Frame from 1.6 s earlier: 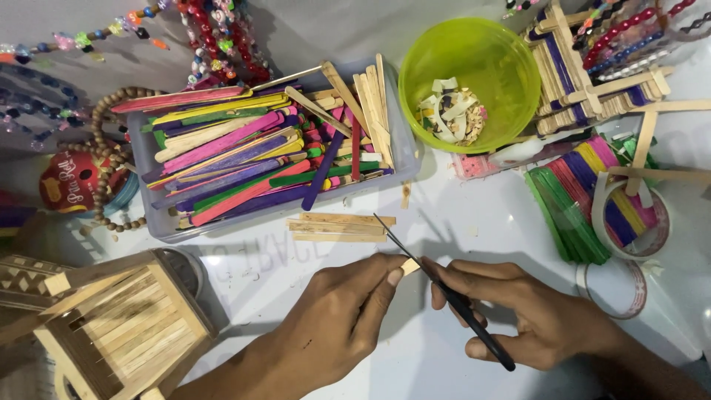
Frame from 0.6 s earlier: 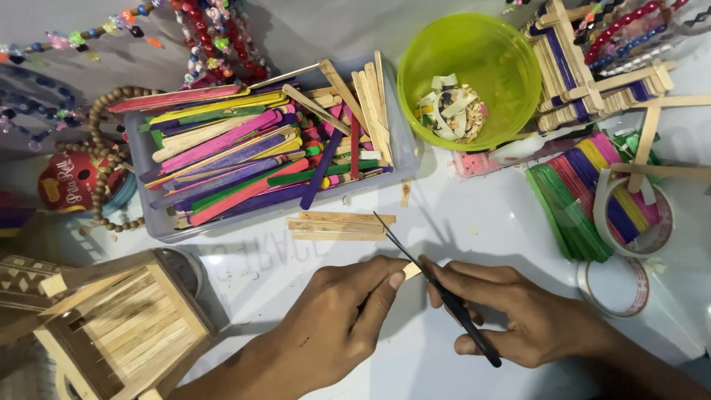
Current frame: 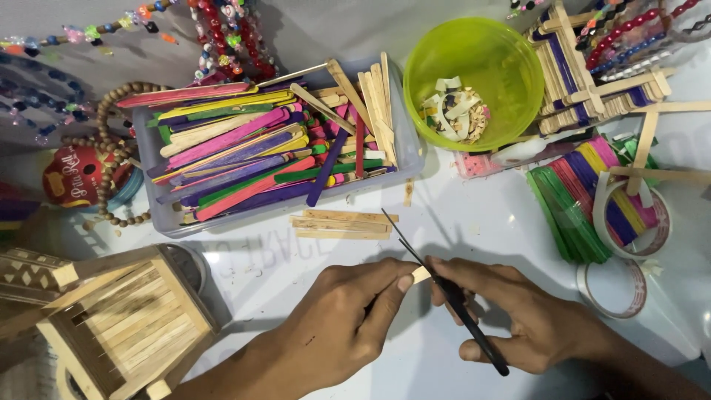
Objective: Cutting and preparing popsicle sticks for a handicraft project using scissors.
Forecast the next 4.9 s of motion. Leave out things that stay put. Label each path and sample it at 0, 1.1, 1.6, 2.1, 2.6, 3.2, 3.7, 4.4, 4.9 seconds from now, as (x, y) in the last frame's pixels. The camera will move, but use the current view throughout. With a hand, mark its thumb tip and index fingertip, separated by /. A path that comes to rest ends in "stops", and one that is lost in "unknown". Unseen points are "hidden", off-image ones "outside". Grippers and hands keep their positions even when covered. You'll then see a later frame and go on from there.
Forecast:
black and red scissors: (447, 291) (543, 197) (490, 254) (523, 310) (523, 310) (523, 310) (487, 260) (500, 283) (472, 286)
plain wooden popsicle stick: (418, 276) (391, 244) (353, 247) (322, 250) stops
plain wooden popsicle stick: hidden hidden hidden (437, 332) (389, 259) (366, 252) (381, 264) (378, 267) (384, 269)
plain wooden popsicle stick: hidden hidden hidden hidden hidden (433, 275) (413, 252) (417, 255) (422, 263)
left hand: (405, 279)/(426, 287) (383, 254)/(390, 240) (346, 246)/(362, 236) (442, 344)/(435, 356) (383, 285)/(413, 288) (390, 269)/(368, 282) (398, 265)/(411, 271) (399, 267)/(426, 240) (404, 271)/(432, 259)
right hand: (458, 354)/(437, 261) (529, 234)/(527, 153) (522, 292)/(491, 261) (429, 208)/(410, 188) (390, 124)/(355, 86) (444, 260)/(421, 230) (521, 294)/(489, 260) (513, 347)/(505, 291) (488, 346)/(451, 251)

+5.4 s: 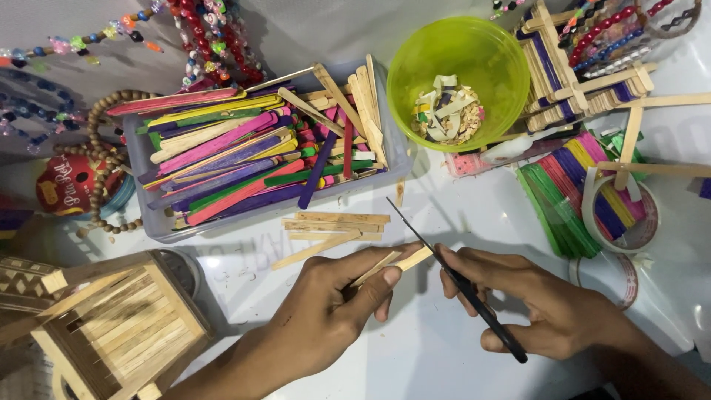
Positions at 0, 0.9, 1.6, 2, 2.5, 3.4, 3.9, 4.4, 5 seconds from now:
black and red scissors: (458, 280) (453, 278) (498, 196) (499, 224) (488, 238) stops
plain wooden popsicle stick: (374, 269) (374, 271) (367, 263) (346, 265) (358, 268) (363, 250) (383, 231) (385, 228) (383, 277)
plain wooden popsicle stick: (411, 260) (410, 261) (405, 253) (371, 254) (383, 255) (371, 247) (392, 225) (394, 225) (383, 276)
left hand: (393, 269)/(424, 246) (394, 269)/(423, 245) (385, 262)/(417, 246) (363, 237)/(375, 240) (374, 244)/(369, 252) (339, 230)/(375, 239) (377, 222)/(399, 205) (383, 227)/(406, 212) (372, 283)/(394, 271)
right hand: (477, 342)/(439, 248) (463, 335)/(435, 247) (485, 251)/(504, 142) (510, 275)/(519, 222) (460, 299)/(454, 273) (384, 281)/(387, 272) (419, 246)/(418, 230) (423, 249)/(421, 243) (413, 286)/(410, 277)

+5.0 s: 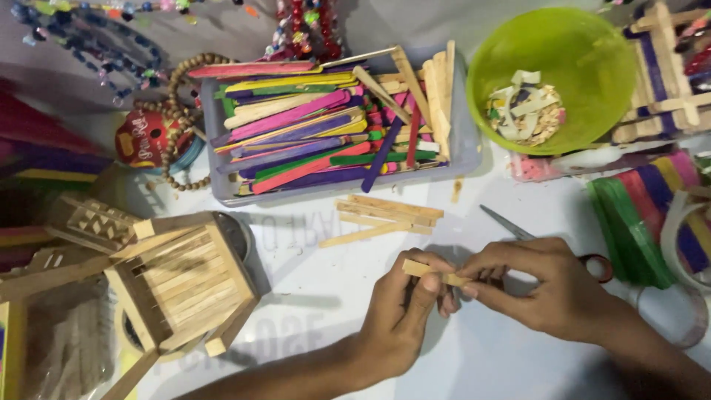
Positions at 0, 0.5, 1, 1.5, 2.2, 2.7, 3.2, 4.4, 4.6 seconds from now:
wooden stick chair model: (181, 287) (181, 287) (181, 287) (202, 317) (380, 292) (387, 288) (386, 289) (232, 312) (232, 312)
cream masking tape roll: (139, 333) (139, 333) (139, 333) (148, 330) (159, 327) (157, 339) (196, 231) (188, 218) (188, 218)
plain wooden popsicle stick: (435, 274) (437, 268) (455, 243) (430, 272) (441, 308) (462, 303) (459, 304) (460, 272) (480, 262)
plain wooden popsicle stick: (435, 273) (437, 266) (458, 242) (433, 272) (445, 307) (467, 303) (464, 304) (464, 272) (481, 262)
left hand: (429, 279)/(449, 270) (434, 268)/(447, 272) outside/(188, 392) outside/(199, 386) (216, 356)/(188, 330) (193, 368)/(190, 354) (224, 275)/(209, 249) unknown
right hand: (464, 288)/(462, 278) (459, 289)/(465, 272) (465, 290)/(451, 280) (430, 342)/(421, 294) (441, 346)/(439, 332) (457, 343)/(451, 326) (456, 349)/(452, 329) (462, 301)/(470, 291) (474, 295)/(489, 271)

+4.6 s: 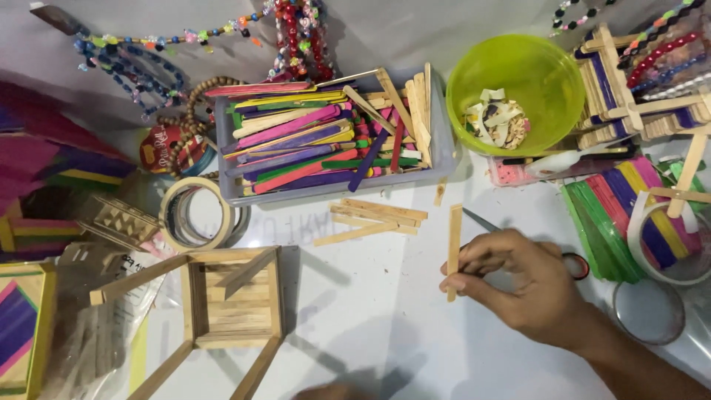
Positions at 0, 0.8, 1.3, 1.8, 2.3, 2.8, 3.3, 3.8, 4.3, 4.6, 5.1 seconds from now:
black and red scissors: (517, 242) (517, 242) (517, 242) (517, 242) (517, 242) (517, 242) (517, 242) (517, 242) (519, 254) (526, 286) (485, 281)
plain wooden popsicle stick: (453, 252) (429, 282) (423, 275) (456, 280) (462, 282) (478, 256) (482, 260) (448, 276) (438, 272) (431, 267) (438, 270)
plain wooden popsicle stick: (454, 252) (430, 282) (424, 275) (458, 279) (463, 281) (479, 255) (483, 259) (449, 275) (439, 271) (432, 266) (439, 269)
right hand: (449, 283)/(461, 259) (432, 307)/(440, 292) (436, 297)/(435, 281) (462, 283)/(468, 265) (463, 272)/(470, 270) (492, 227)/(496, 239) (491, 239)/(499, 247) (498, 286)/(501, 252) (550, 291)/(526, 249) (548, 324)/(528, 281) (503, 335)/(458, 245)

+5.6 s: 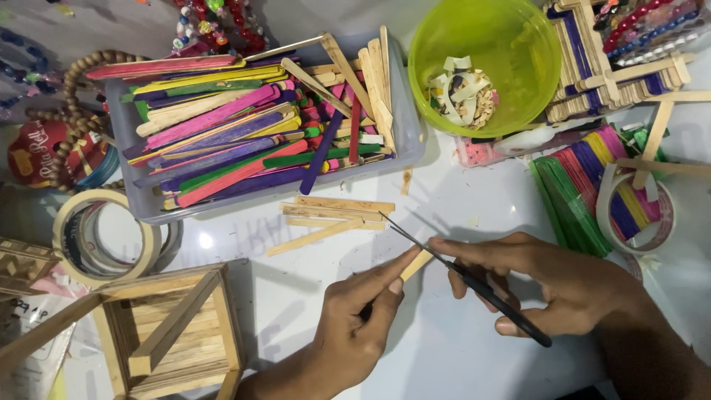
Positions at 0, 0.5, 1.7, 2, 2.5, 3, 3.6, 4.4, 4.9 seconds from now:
black and red scissors: (464, 276) (465, 271) (459, 276) (481, 258) (521, 134) (499, 234) (477, 242) stops
plain wooden popsicle stick: (414, 266) (417, 266) (414, 267) (417, 272) (416, 287) (398, 275) (412, 267) (429, 258) (456, 241)
plain wooden popsicle stick: (416, 264) (418, 265) (415, 266) (417, 272) (419, 291) (401, 277) (389, 274) (363, 261) (342, 250)
left hand: (396, 285)/(416, 248) (393, 289)/(417, 247) (391, 287)/(418, 247) (396, 289)/(420, 257) (400, 298)/(422, 285) (380, 288)/(408, 281) (395, 287)/(406, 271) (345, 264)/(350, 235) outside/(325, 366)
right hand: (487, 324)/(431, 243) (486, 326)/(433, 244) (474, 327)/(432, 244) (484, 299)/(456, 214) (504, 180)/(519, 90) (516, 282)/(496, 248) (435, 243)/(434, 239) (445, 253)/(437, 241) (459, 258)/(456, 251)

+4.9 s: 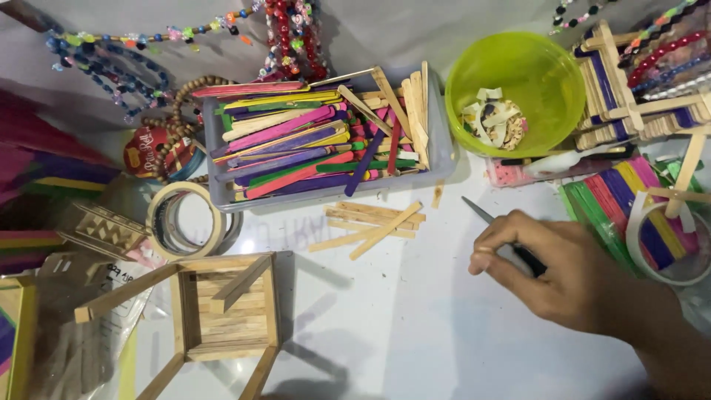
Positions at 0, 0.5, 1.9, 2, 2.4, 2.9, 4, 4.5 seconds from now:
wooden stick chair model: (228, 309) (227, 306) (165, 273) stops
plain wooden popsicle stick: (480, 251) (476, 268) (475, 276) (454, 299) (435, 290) (397, 247) (417, 287) (403, 251)
plain wooden popsicle stick: hidden hidden hidden hidden hidden hidden (460, 283) (433, 248)
left hand: (328, 392)/(353, 352) (175, 390)/(178, 360) unknown
right hand: (482, 266)/(479, 260) (475, 283)/(475, 268) (475, 288)/(474, 278) (470, 304)/(468, 298) (428, 299)/(430, 286) (417, 107)/(396, 97) (469, 274)/(474, 256) (539, 284)/(524, 243)

